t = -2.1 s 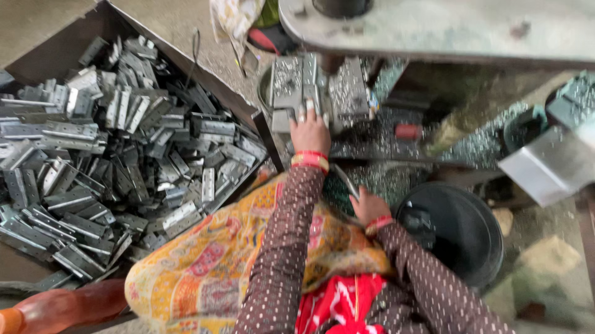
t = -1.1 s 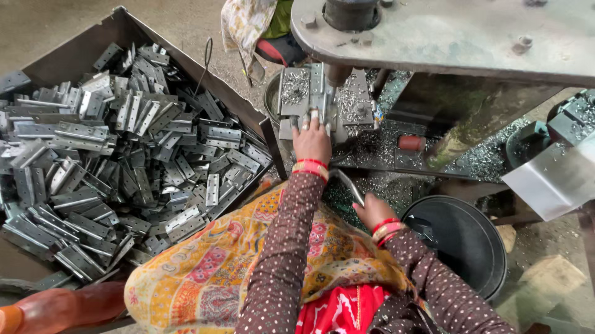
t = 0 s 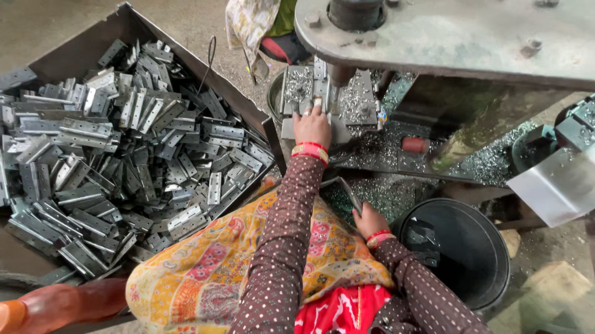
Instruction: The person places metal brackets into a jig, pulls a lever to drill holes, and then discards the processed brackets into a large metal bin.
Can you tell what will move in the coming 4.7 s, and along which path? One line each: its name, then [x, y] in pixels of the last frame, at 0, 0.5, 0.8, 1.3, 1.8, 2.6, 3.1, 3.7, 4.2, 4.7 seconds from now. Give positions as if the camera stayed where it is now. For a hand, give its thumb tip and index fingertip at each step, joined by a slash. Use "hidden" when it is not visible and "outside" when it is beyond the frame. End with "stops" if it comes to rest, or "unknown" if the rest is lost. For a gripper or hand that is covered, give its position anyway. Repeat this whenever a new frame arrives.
bent metal drill lever: [350, 193] [347, 193] [349, 188] [349, 185] [351, 184] [349, 188] [347, 189] [349, 191] [351, 192] [351, 181]
steel hinge bracket: [322, 95] [323, 86] [325, 88] [343, 138] [313, 119] [321, 111] [322, 106] [324, 100] stops
left hand: [323, 122]/[323, 122] [325, 112]/[323, 113] [326, 116]/[325, 118] [342, 146]/[339, 141] [329, 132]/[309, 118] [324, 127]/[320, 124] [321, 128]/[319, 122] [325, 123]/[322, 120] [327, 117]/[325, 118] [323, 127]/[321, 128]
right hand: [353, 210]/[362, 209] [352, 209]/[361, 208] [354, 208]/[366, 209] [352, 203]/[365, 202] [354, 204]/[367, 204] [351, 206]/[362, 206] [351, 208]/[359, 207] [353, 209]/[362, 210] [354, 211]/[365, 215] [355, 202]/[370, 200]

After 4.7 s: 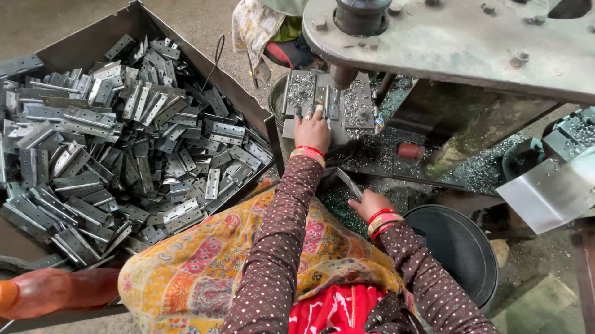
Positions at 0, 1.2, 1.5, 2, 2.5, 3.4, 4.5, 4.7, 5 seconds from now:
bent metal drill lever: [349, 183] [350, 184] [357, 180] [357, 179] [356, 180] [361, 179] [356, 187] stops
steel hinge bracket: [327, 101] [331, 83] stops
steel hinge bracket: hidden hidden hidden hidden hidden [189, 168] [288, 133] [331, 124] [332, 117]
left hand: [325, 127]/[322, 129] [320, 129]/[320, 124] [238, 181]/[222, 171] [213, 180]/[209, 176] [232, 180]/[225, 179] [201, 165]/[183, 153] [285, 156]/[288, 141] [342, 151]/[338, 135] [329, 138]/[327, 134]
right hand: [352, 203]/[367, 203] [351, 204]/[365, 204] [361, 203]/[377, 206] [359, 200]/[374, 204] [358, 200]/[374, 203] [363, 200]/[379, 205] [359, 207]/[373, 207] stops

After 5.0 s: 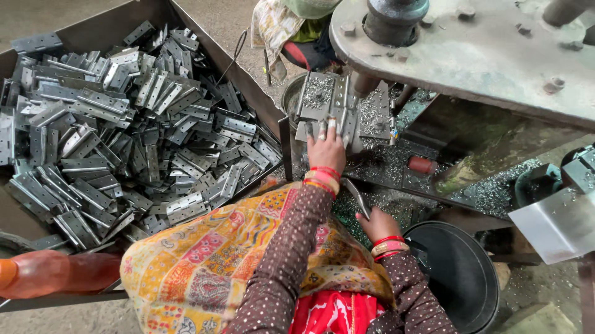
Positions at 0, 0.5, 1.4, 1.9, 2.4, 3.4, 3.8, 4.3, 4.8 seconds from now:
steel hinge bracket: [342, 123] [339, 116] [340, 117] [343, 112] [341, 105] [345, 140] [351, 125] [336, 129] [338, 124]
left hand: [337, 143]/[335, 139] [337, 136]/[335, 133] [335, 138]/[335, 135] [340, 134]/[338, 131] [338, 127]/[337, 128] [342, 162]/[342, 146] [348, 142]/[346, 134] [345, 142]/[321, 128] [337, 144]/[333, 139]

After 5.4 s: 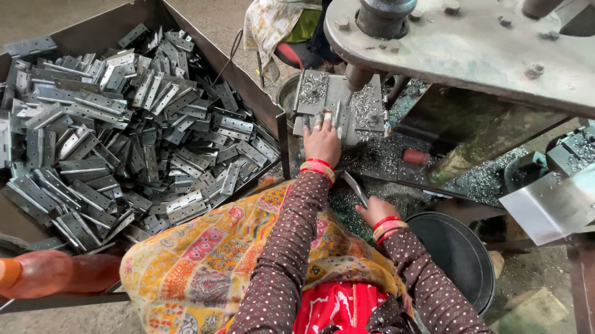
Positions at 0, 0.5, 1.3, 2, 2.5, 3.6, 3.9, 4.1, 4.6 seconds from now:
steel hinge bracket: [337, 116] [336, 115] [338, 108] [338, 107] [335, 109] [337, 102] stops

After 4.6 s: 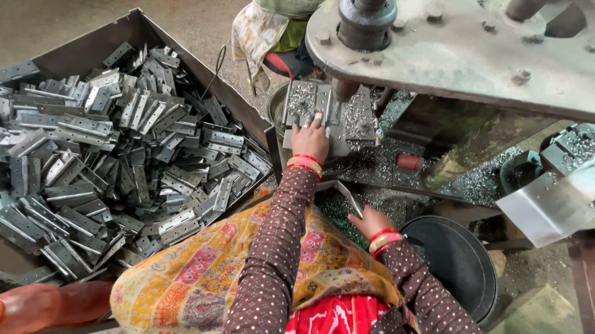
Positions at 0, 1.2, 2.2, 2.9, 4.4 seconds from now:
bent metal drill lever: [348, 196] [350, 185] [357, 202] [360, 205] [362, 206]
left hand: [322, 132]/[321, 133] [184, 197]/[180, 192] [163, 191]/[139, 190] [168, 198]/[139, 195] [155, 203]/[149, 199]
right hand: [350, 217]/[365, 218] [358, 210]/[377, 210] [363, 221]/[374, 222] [366, 224]/[378, 224] [367, 226]/[380, 227]

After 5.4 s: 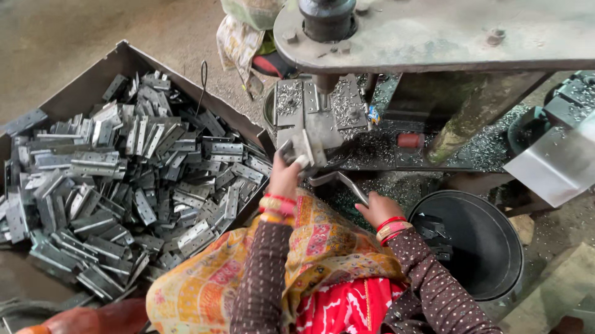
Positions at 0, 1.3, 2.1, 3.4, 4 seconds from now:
steel hinge bracket: [305, 150] [316, 114] [317, 114] [317, 104] [317, 98]
left hand: [301, 161]/[289, 142] [318, 137]/[314, 133] [321, 136]/[316, 131] [319, 129]/[318, 129] [317, 122]/[318, 124]

